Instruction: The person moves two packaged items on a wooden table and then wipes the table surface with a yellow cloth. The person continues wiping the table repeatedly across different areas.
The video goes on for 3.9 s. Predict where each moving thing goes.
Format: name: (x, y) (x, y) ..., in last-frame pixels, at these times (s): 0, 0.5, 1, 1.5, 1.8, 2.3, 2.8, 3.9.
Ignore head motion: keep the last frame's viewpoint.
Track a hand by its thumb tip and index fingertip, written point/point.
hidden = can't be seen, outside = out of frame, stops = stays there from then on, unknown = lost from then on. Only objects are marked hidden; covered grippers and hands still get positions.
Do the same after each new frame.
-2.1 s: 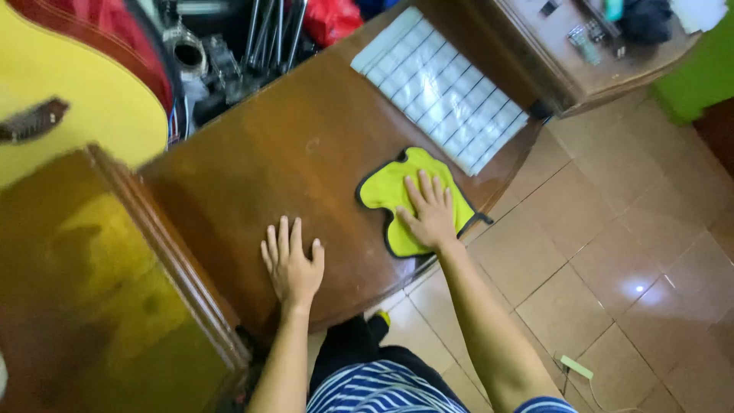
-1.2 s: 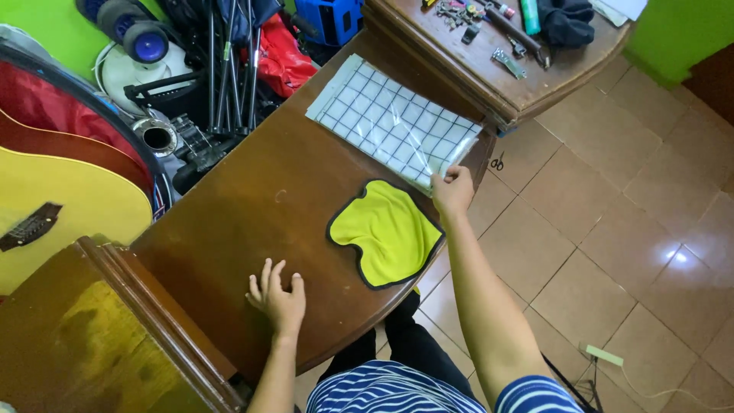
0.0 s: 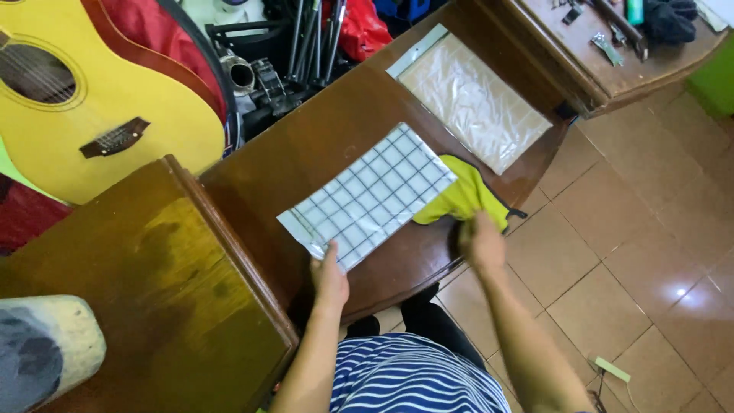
yellow cloth with dark trim: (464, 195) (408, 197) (427, 170) (360, 181) (454, 150) (540, 182) (437, 197) (500, 146)
white black-grid packaged tablecloth: (369, 195) (371, 197) (361, 200) (374, 198) (376, 189) (471, 118) (434, 195) (424, 203)
left hand: (334, 236)/(325, 232) (348, 244)/(339, 237) (343, 250)/(335, 242) (343, 249)/(340, 246) (350, 234)/(345, 233) (412, 177)/(430, 174) (380, 228)/(388, 228) (371, 233)/(385, 232)
right hand: (464, 224)/(470, 227) (378, 230)/(388, 224) (397, 177)/(401, 162) (345, 204)/(340, 191) (448, 145)/(452, 131) (564, 166)/(564, 154) (443, 218)/(436, 196) (482, 159)/(473, 142)

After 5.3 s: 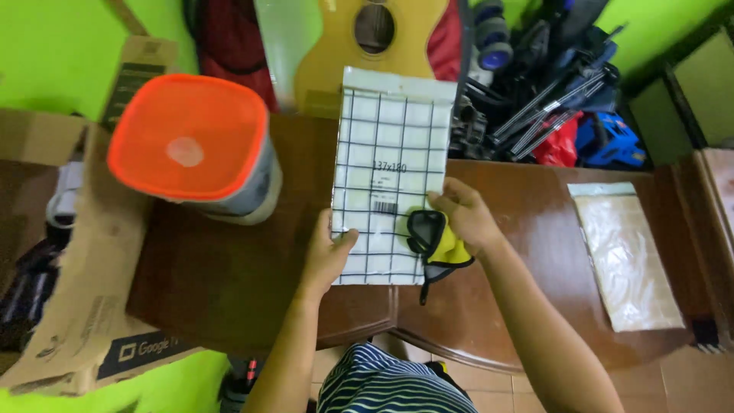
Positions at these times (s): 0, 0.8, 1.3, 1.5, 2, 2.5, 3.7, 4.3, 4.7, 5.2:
yellow cloth with dark trim: (438, 241) (446, 255) (572, 316) (600, 331) (638, 365) (585, 350) (546, 255) (582, 224) (520, 296) (553, 277)
white black-grid packaged tablecloth: (390, 178) (347, 202) (342, 194) stops
beige checked packaged tablecloth: (625, 257) (625, 257) (625, 257) (625, 257) (627, 246) (594, 256) (551, 260) (547, 260) (553, 254) (551, 264)
left hand: (362, 230)/(345, 205) (385, 226)/(382, 208) (547, 279)/(554, 262) (574, 296)/(582, 282) (587, 310)/(591, 299) (567, 291)/(554, 289) (491, 289)/(488, 269) (496, 288)/(491, 269) (491, 288)/(489, 263) (501, 282)/(503, 271)
right hand: (422, 194)/(418, 184) (455, 239)/(454, 222) (586, 304)/(599, 289) (613, 318)/(628, 306) (604, 319)/(607, 320) (541, 309)/(547, 312) (532, 286)/(530, 266) (556, 244)/(558, 228) (520, 323)/(512, 294) (551, 283)/(548, 276)

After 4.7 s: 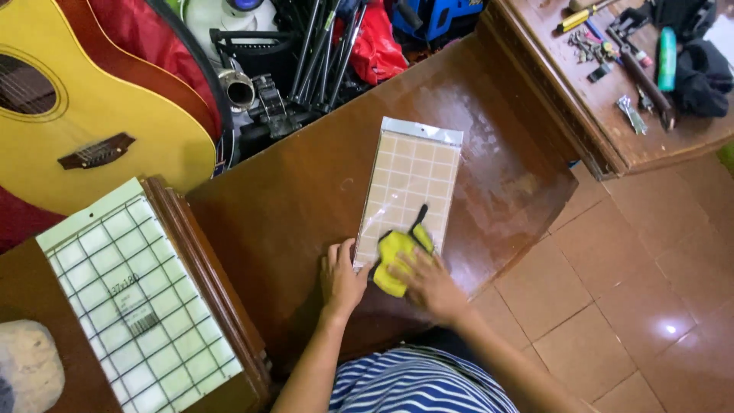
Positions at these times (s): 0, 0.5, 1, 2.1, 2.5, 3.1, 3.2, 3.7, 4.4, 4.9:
yellow cloth with dark trim: (399, 258) (420, 219) (459, 249) (496, 184) (441, 187) (409, 253) (454, 231) (436, 290) (377, 279) (204, 339)
beige checked packaged tablecloth: (409, 195) (410, 206) (434, 192) (431, 221) (435, 222) (433, 221) (433, 220) (432, 217) (377, 167) (179, 244)
left hand: (369, 268)/(354, 244) (371, 261)/(368, 246) (418, 284)/(445, 277) (407, 288)/(387, 238) (407, 285)/(383, 237) (399, 289)/(382, 237) (403, 290)/(382, 239) (387, 241)/(370, 215) (303, 281)/(302, 267) (94, 388)/(79, 381)
right hand: (412, 284)/(389, 263) (419, 228)/(417, 220) (454, 236)/(453, 215) (477, 213)/(474, 196) (436, 215)/(435, 210) (412, 278)/(405, 263) (449, 262)/(444, 249) (447, 276)/(447, 274) (376, 258)/(370, 243) (193, 321)/(181, 309)

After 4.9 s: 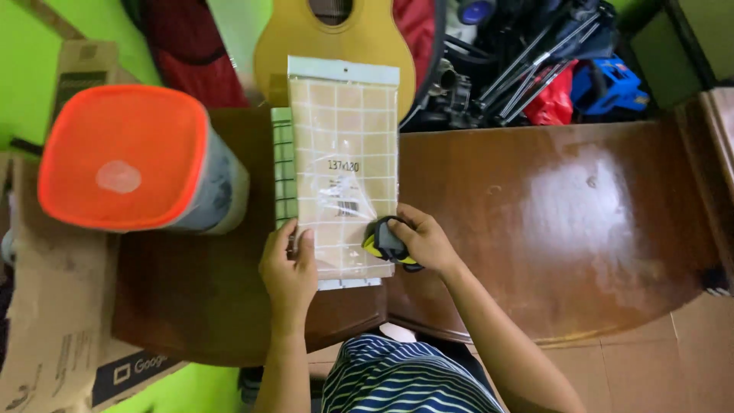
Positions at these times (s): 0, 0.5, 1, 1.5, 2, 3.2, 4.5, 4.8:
yellow cloth with dark trim: (387, 241) (408, 240) (504, 255) (573, 275) outside (669, 252) (618, 157) (567, 157)
beige checked packaged tablecloth: (343, 170) (327, 195) (293, 172) stops
left hand: (310, 230)/(299, 220) (350, 237)/(346, 218) (491, 249)/(487, 242) (573, 244)/(573, 241) (702, 221)/(703, 218) (564, 235)/(571, 214) (555, 181)/(557, 156) (550, 179)/(557, 146)
right hand: (388, 222)/(381, 209) (417, 226)/(412, 226) (528, 248)/(524, 247) (608, 288)/(609, 280) outside (634, 245)/(658, 236) (590, 163)/(607, 141) (558, 167)/(556, 140)

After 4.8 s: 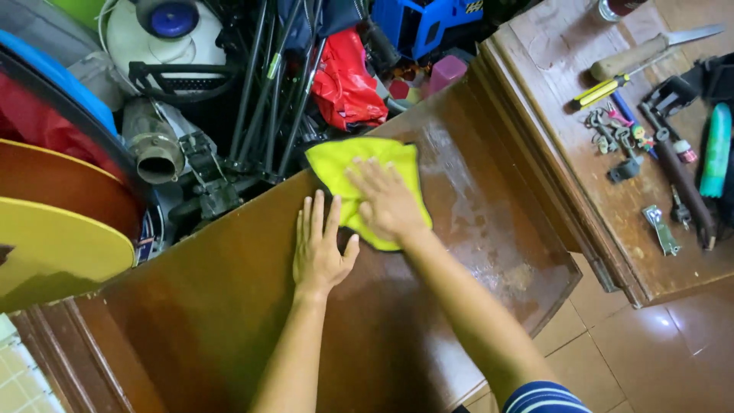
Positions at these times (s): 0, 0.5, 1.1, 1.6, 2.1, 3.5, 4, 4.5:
yellow cloth with dark trim: (369, 187) (407, 171) (435, 158) (428, 140) (429, 147) (486, 335) (530, 295) (466, 324)
left hand: (353, 238)/(337, 197) (350, 230)/(334, 198) (350, 230)/(332, 199) (343, 228)/(324, 196) (346, 230)/(324, 199) (381, 318)/(376, 280) (383, 310)/(380, 276) (382, 310)/(372, 271)
right hand: (364, 204)/(346, 170) (381, 180)/(395, 146) (395, 176)/(396, 140) (411, 148)/(409, 110) (402, 156)/(414, 118) (465, 334)/(511, 321) (525, 292)/(553, 279) (427, 321)/(456, 287)

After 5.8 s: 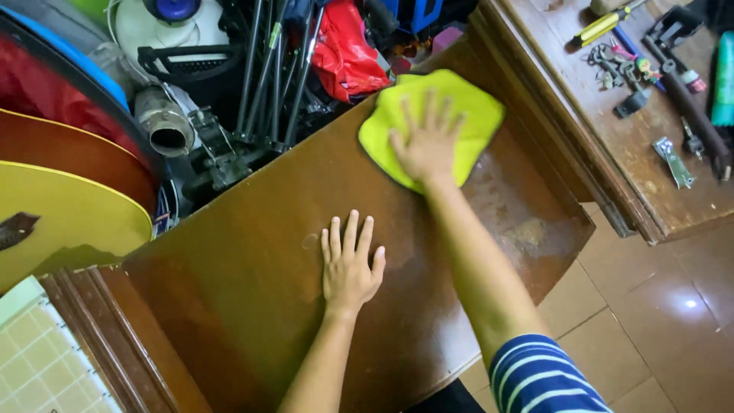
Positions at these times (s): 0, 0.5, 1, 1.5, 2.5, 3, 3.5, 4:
yellow cloth with dark trim: (431, 128) (483, 222) (432, 256) (524, 243) (536, 253) (507, 279) (451, 325) (361, 319)
left hand: (381, 250)/(369, 218) (382, 250)/(367, 219) (380, 252)/(369, 222) (384, 264)/(382, 244) (465, 271)/(477, 250) (466, 295)/(476, 248) (420, 304)/(425, 274) (332, 344)/(319, 317)
right hand: (391, 137)/(406, 104) (445, 224)/(472, 193) (397, 270)/(409, 236) (501, 238)/(550, 228) (542, 235)/(585, 236) (486, 278)/(498, 262) (419, 334)/(440, 296) (332, 344)/(332, 314)

